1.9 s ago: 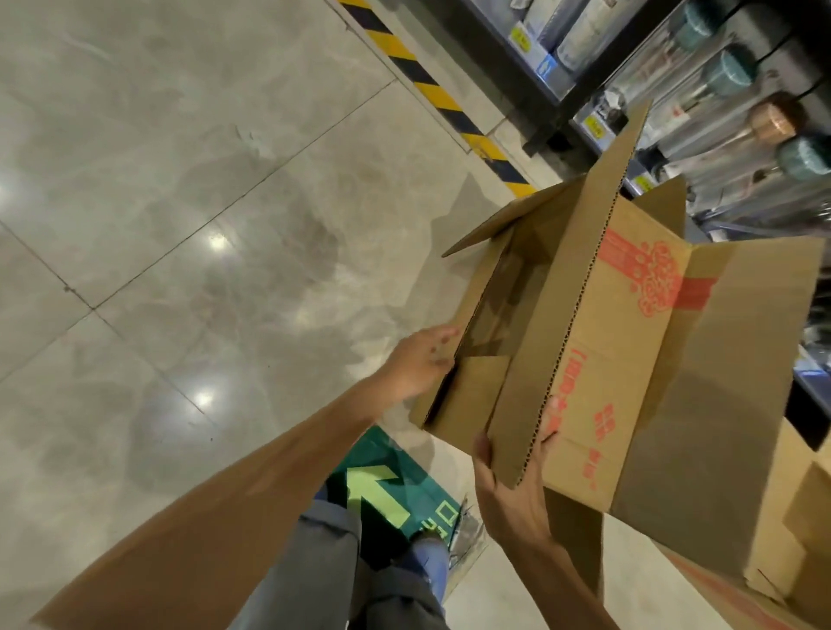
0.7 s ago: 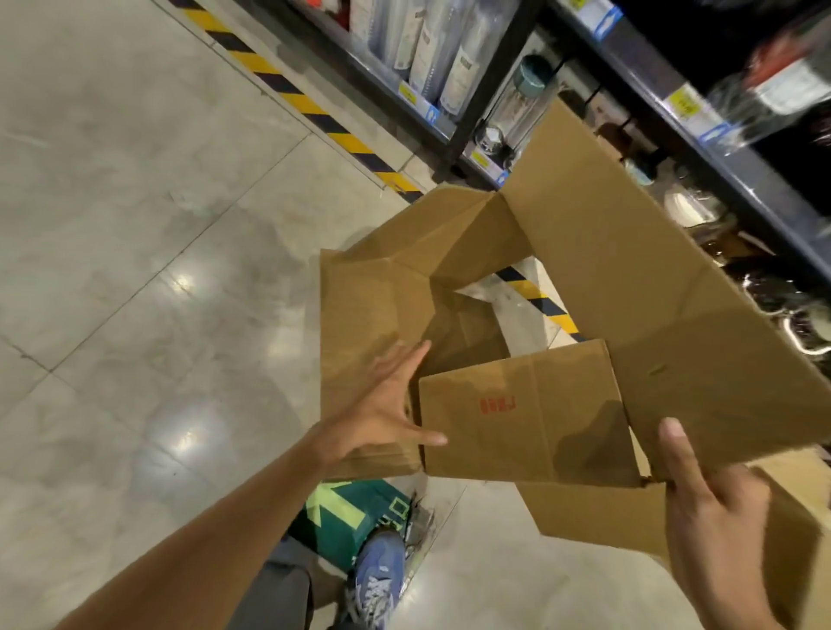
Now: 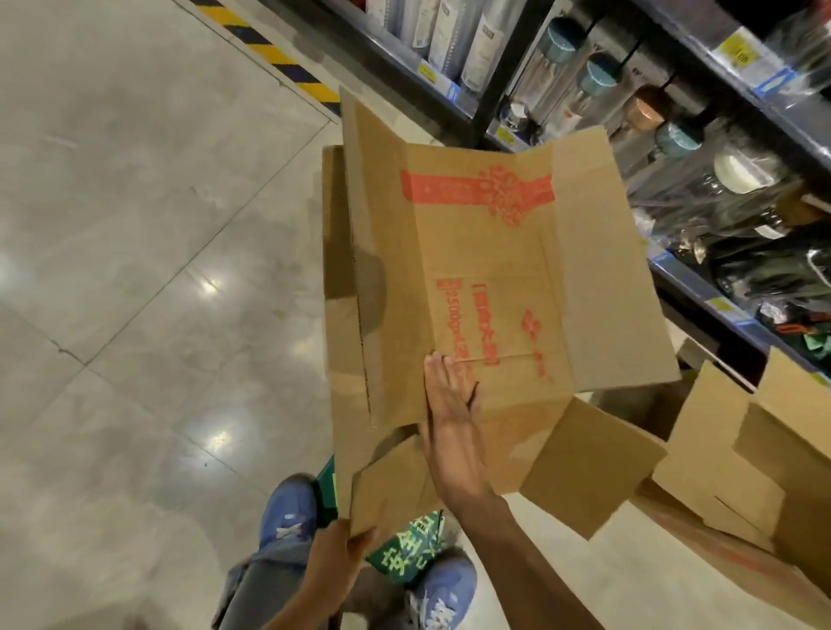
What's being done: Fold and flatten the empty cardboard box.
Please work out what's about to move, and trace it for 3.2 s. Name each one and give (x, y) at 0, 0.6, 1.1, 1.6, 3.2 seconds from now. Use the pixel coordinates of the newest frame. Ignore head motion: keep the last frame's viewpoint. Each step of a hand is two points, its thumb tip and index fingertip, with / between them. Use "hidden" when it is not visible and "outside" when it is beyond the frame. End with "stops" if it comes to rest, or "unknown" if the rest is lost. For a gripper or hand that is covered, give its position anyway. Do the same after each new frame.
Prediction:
brown cardboard box with red print: (474, 325) (414, 333) (444, 332) (444, 319) (444, 319)
left hand: (378, 534)/(362, 555) (438, 487)/(433, 488) (517, 484)/(519, 497) (513, 446)/(510, 437) (701, 538)/(688, 522)
right hand: (429, 409)/(440, 349) (451, 418)/(443, 381) (541, 469)/(553, 473) (588, 470)/(587, 450) outside

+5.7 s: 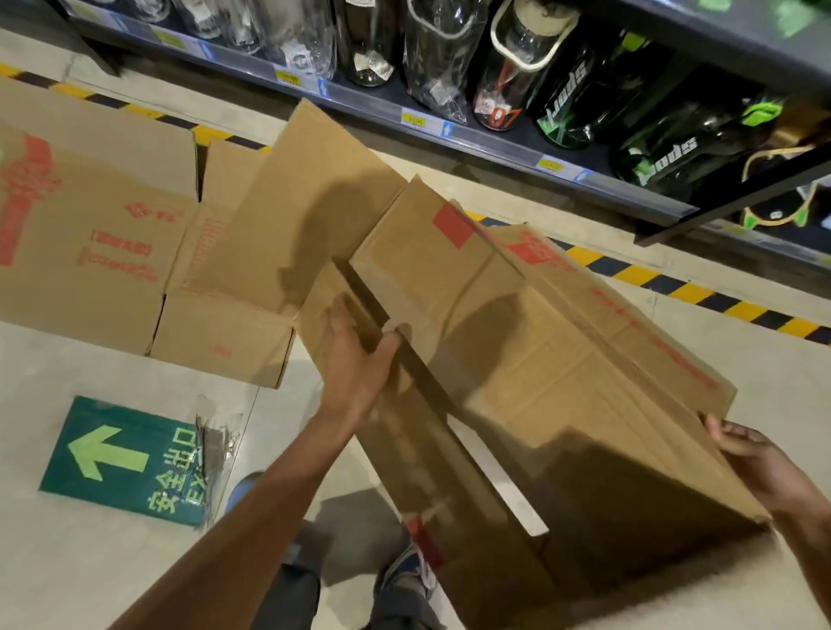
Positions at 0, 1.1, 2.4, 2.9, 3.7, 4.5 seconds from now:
brown cardboard box with red print: (506, 403) (486, 302) (494, 335) (495, 336) (457, 357) (197, 331)
left hand: (401, 326)/(343, 291) (371, 298)/(345, 283) (384, 389)/(380, 390) (391, 335)/(380, 334) (331, 341)/(332, 329) outside
right hand: (690, 353)/(655, 345) (625, 410)/(642, 404) (500, 388)/(506, 364) (589, 389)/(616, 389) (601, 424)/(608, 443) (444, 384)/(455, 403)

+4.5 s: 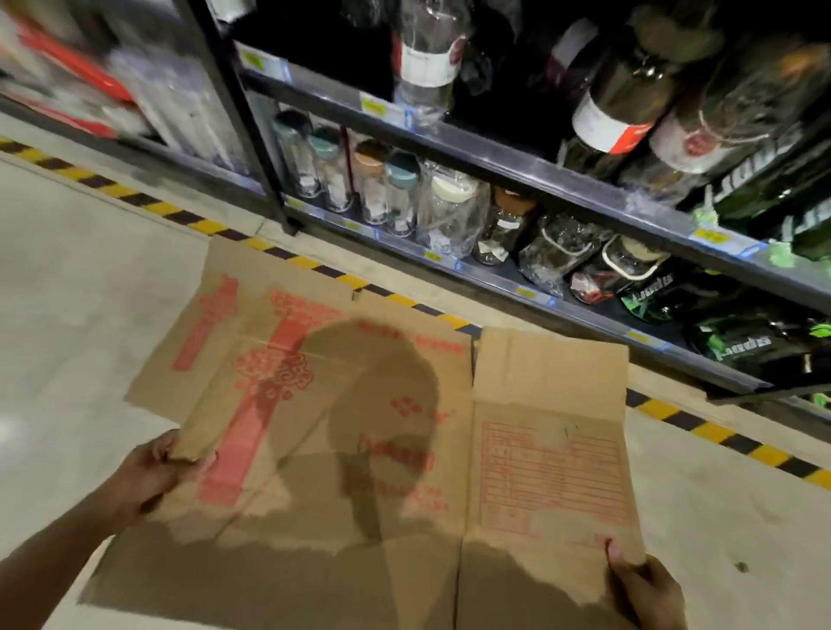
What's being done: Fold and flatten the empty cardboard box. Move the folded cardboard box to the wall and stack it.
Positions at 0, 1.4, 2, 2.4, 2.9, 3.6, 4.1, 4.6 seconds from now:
brown cardboard box with red print: (214, 312) (214, 312) hidden hidden hidden hidden (226, 193) hidden
brown cardboard box with red print: (403, 474) (278, 373) (299, 353) (299, 351) (301, 350) (268, 346) (194, 211) hidden
left hand: (208, 477)/(204, 455) (193, 294)/(195, 305) (231, 274)/(228, 272) (237, 274)/(220, 255) (264, 285)/(271, 257) (214, 269)/(213, 262) (29, 124)/(29, 99) unknown
right hand: (600, 546)/(608, 565) (406, 386)/(414, 401) (409, 355)/(424, 361) (425, 348)/(454, 344) (392, 333)/(415, 307) (390, 349)/(389, 338) (449, 388)/(449, 340) unknown

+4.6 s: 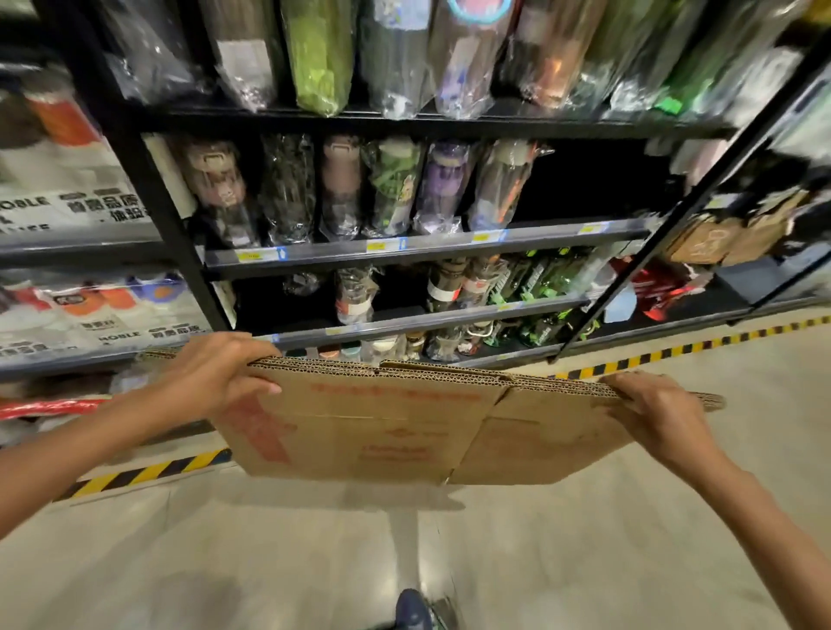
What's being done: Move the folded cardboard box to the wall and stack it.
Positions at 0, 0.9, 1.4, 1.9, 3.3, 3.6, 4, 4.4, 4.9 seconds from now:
brown cardboard box with red print: (435, 369) (724, 433) outside outside outside outside outside outside outside
brown cardboard box with red print: (422, 426) (678, 473) (815, 436) outside outside outside outside outside outside
left hand: (274, 397)/(272, 368) (529, 355)/(573, 340) (736, 340)/(731, 328) (829, 282)/outside outside outside outside outside outside
right hand: (603, 415)/(604, 390) outside outside outside outside outside outside outside outside

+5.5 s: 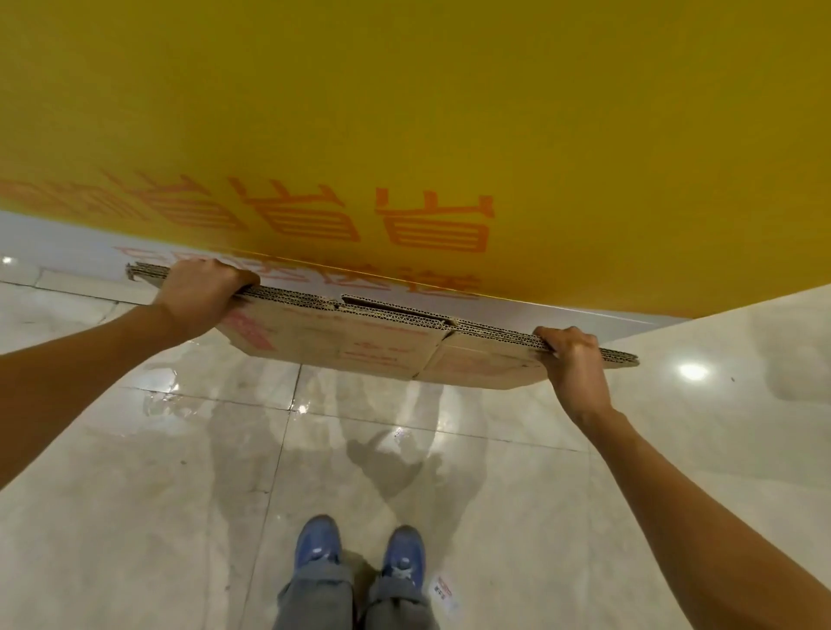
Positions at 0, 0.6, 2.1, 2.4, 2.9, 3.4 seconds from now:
brown cardboard box with red print: (390, 305) (394, 303) (392, 277) (389, 288) (390, 293) (389, 275)
left hand: (245, 296)/(246, 292) (259, 293)/(264, 285) (256, 298)/(257, 250) (257, 293)/(260, 271) (265, 291)/(264, 274) (237, 274)/(258, 253)
right hand: (537, 355)/(535, 345) (523, 350)/(521, 345) (531, 349)/(553, 307) (532, 340)/(544, 318) (537, 339)/(542, 327) (551, 332)/(561, 302)

